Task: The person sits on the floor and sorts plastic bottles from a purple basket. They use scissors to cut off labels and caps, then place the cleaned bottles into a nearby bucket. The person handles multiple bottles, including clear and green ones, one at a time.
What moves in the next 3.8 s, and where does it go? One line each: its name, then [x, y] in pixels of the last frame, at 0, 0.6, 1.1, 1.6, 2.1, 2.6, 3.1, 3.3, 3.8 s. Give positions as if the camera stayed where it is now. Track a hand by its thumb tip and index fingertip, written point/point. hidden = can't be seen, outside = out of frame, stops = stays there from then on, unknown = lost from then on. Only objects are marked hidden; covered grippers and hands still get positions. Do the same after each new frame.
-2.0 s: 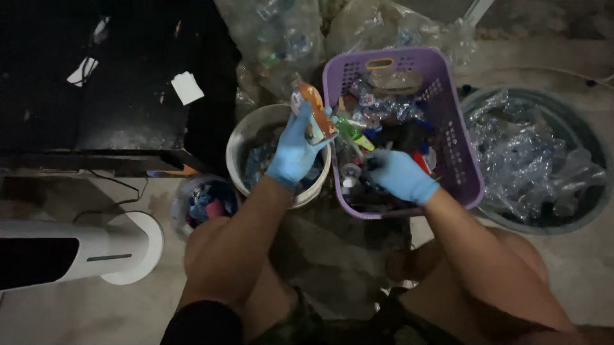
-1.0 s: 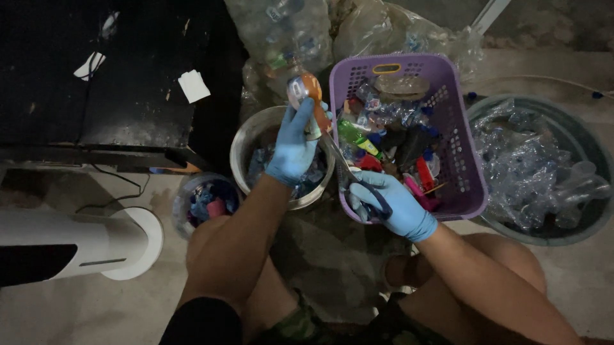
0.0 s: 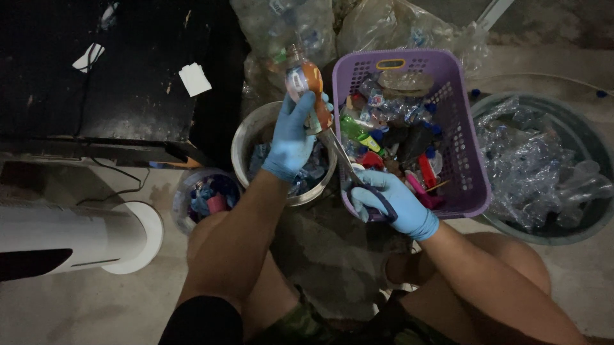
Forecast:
small clear plastic bottle: [308, 92] [310, 94] [335, 105] [305, 98] [307, 97] [308, 96] [311, 98] [344, 121] [315, 103]
orange and white bottle label: [310, 93] [312, 95] [336, 105] [307, 98] [309, 98] [309, 97] [312, 98] [345, 122] [317, 105]
dark-handled scissors: [354, 176] [351, 180] [353, 175] [354, 180] [356, 180] [353, 179] [358, 178] [410, 131] [362, 179]
left hand: [312, 95]/[311, 84] [312, 94]/[315, 88] [339, 112]/[339, 109] [302, 90]/[311, 91] [305, 91]/[311, 89] [306, 91]/[310, 88] [313, 92]/[310, 86] [348, 118]/[347, 114] [310, 94]/[318, 95]
right hand: [351, 190]/[346, 191] [347, 196]/[343, 191] [341, 187]/[341, 178] [353, 192]/[344, 187] [351, 188]/[343, 186] [350, 189]/[341, 185] [354, 187]/[348, 189] [403, 134]/[385, 130] [360, 191]/[355, 188]

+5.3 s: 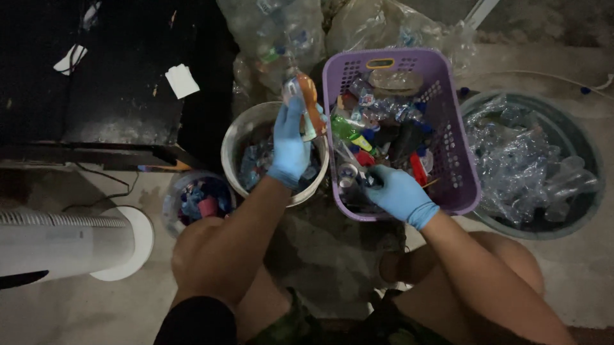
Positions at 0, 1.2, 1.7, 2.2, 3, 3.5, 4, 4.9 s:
small clear plastic bottle: [304, 103] [318, 109] [357, 127] [374, 116] [373, 117] [371, 119] [366, 125] [362, 120]
orange and white bottle label: [306, 105] [319, 111] [358, 127] [374, 115] [373, 117] [372, 116] [366, 122] [363, 117]
dark-handled scissors: [359, 171] [347, 197] stops
left hand: [297, 97]/[306, 98] [320, 102]/[308, 95] [357, 130]/[351, 110] [360, 151]/[359, 141] [360, 146]/[346, 123] [358, 151]/[343, 123] [350, 147]/[348, 143] [360, 148]/[345, 132]
right hand: [366, 189]/[369, 175] [348, 172]/[353, 166] [346, 148]/[343, 133] [358, 127]/[361, 116] [353, 130]/[358, 116] [362, 130]/[361, 124] [359, 133]/[366, 123] [366, 127]/[367, 114]

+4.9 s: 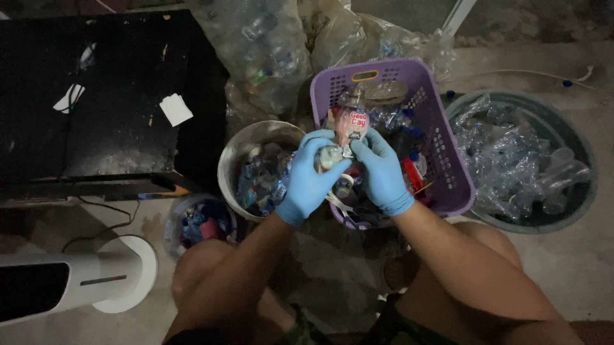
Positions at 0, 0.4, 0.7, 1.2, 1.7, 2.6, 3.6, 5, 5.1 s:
orange and white bottle label: [348, 130] [355, 133] [351, 132] [353, 129] [350, 129] [344, 133] [341, 137] stops
left hand: [348, 159]/[333, 146] [336, 163]/[336, 155] [333, 151]/[331, 143] [339, 150]/[334, 146] [335, 154]/[332, 145] [341, 148]/[333, 145] [332, 149]/[329, 141] [343, 162]/[329, 149] [346, 154]/[328, 151]
right hand: [353, 139]/[353, 127] [345, 147]/[356, 131] [345, 147]/[354, 134] [351, 144]/[356, 134] [350, 141]/[350, 125] [352, 141]/[349, 125] [346, 140]/[341, 129] [346, 146]/[345, 130] [344, 150]/[346, 129]

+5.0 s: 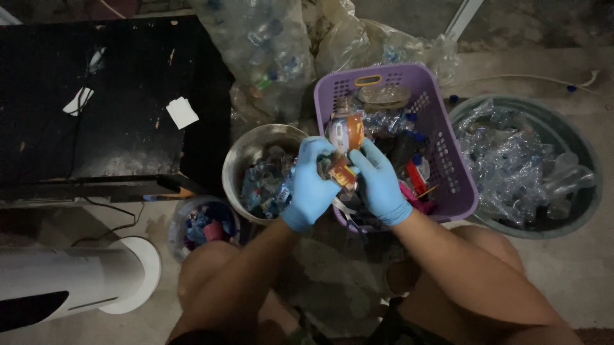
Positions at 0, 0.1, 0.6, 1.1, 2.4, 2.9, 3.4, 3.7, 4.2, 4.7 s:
small clear plastic bottle: [346, 142] [346, 143] [346, 144] [344, 148] [344, 156] stops
orange and white bottle label: [345, 144] [345, 145] [340, 149] [333, 151] [334, 160] [330, 159] [327, 161] stops
left hand: [346, 165]/[333, 152] [350, 157]/[332, 154] [342, 154]/[329, 154] [335, 157]/[323, 147] [344, 157]/[331, 157] [340, 155]/[327, 138] [335, 152]/[324, 152] [354, 169]/[334, 148] [330, 147]/[321, 142] [315, 155]/[318, 146]
right hand: [350, 149]/[349, 133] [348, 153]/[350, 132] [346, 153]/[354, 130] [346, 154]/[347, 131] [335, 169]/[347, 132] [346, 164]/[347, 132] [341, 168]/[345, 139] [342, 163]/[338, 140] [352, 153]/[355, 128] [339, 173]/[341, 137]

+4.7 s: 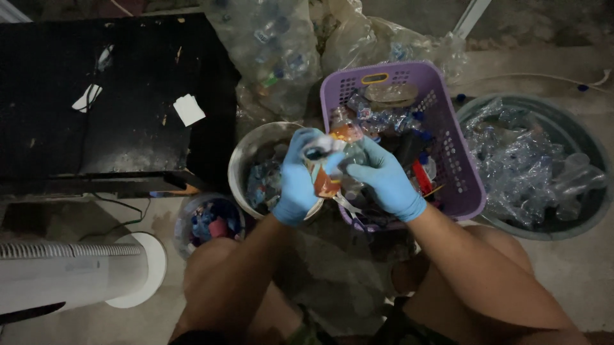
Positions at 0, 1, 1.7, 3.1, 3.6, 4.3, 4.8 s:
orange and white bottle label: [328, 155] [321, 165] [308, 163] [298, 157] [315, 159] [297, 154] [315, 154]
left hand: [321, 152]/[323, 143] [322, 149]/[314, 144] [290, 143]/[309, 141] [284, 144]/[297, 139] [290, 145]/[302, 143] [295, 157]/[296, 158] [295, 161]/[282, 163]
right hand: [344, 171]/[346, 134] [341, 161]/[359, 119] [345, 165]/[345, 141] [346, 163]/[345, 142] [336, 174]/[342, 134] [353, 155]/[352, 125] [342, 163]/[355, 120]

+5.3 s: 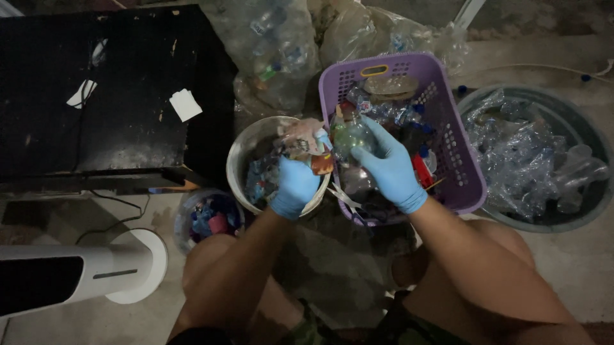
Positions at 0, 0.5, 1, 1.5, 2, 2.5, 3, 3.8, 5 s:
small clear plastic bottle: [353, 151] [367, 150] [345, 151] [346, 163] [331, 166] [330, 179] [333, 179] [331, 165] [499, 96]
orange and white bottle label: [305, 147] [291, 112] [272, 156] [288, 159] hidden hidden hidden hidden hidden
left hand: [307, 146]/[294, 141] [292, 137]/[287, 117] [272, 168]/[268, 169] [284, 175]/[278, 170] [339, 148]/[344, 132] [342, 154]/[350, 137] [352, 157]/[350, 150] [340, 150]/[337, 143] [324, 153]/[317, 150]
right hand: [352, 151]/[361, 116] [364, 145]/[373, 113] [344, 153]/[351, 119] [336, 161]/[344, 124] [331, 160]/[323, 150] [332, 195]/[319, 193] [316, 195]/[319, 192] [310, 182]/[318, 184] [484, 114]/[484, 110]

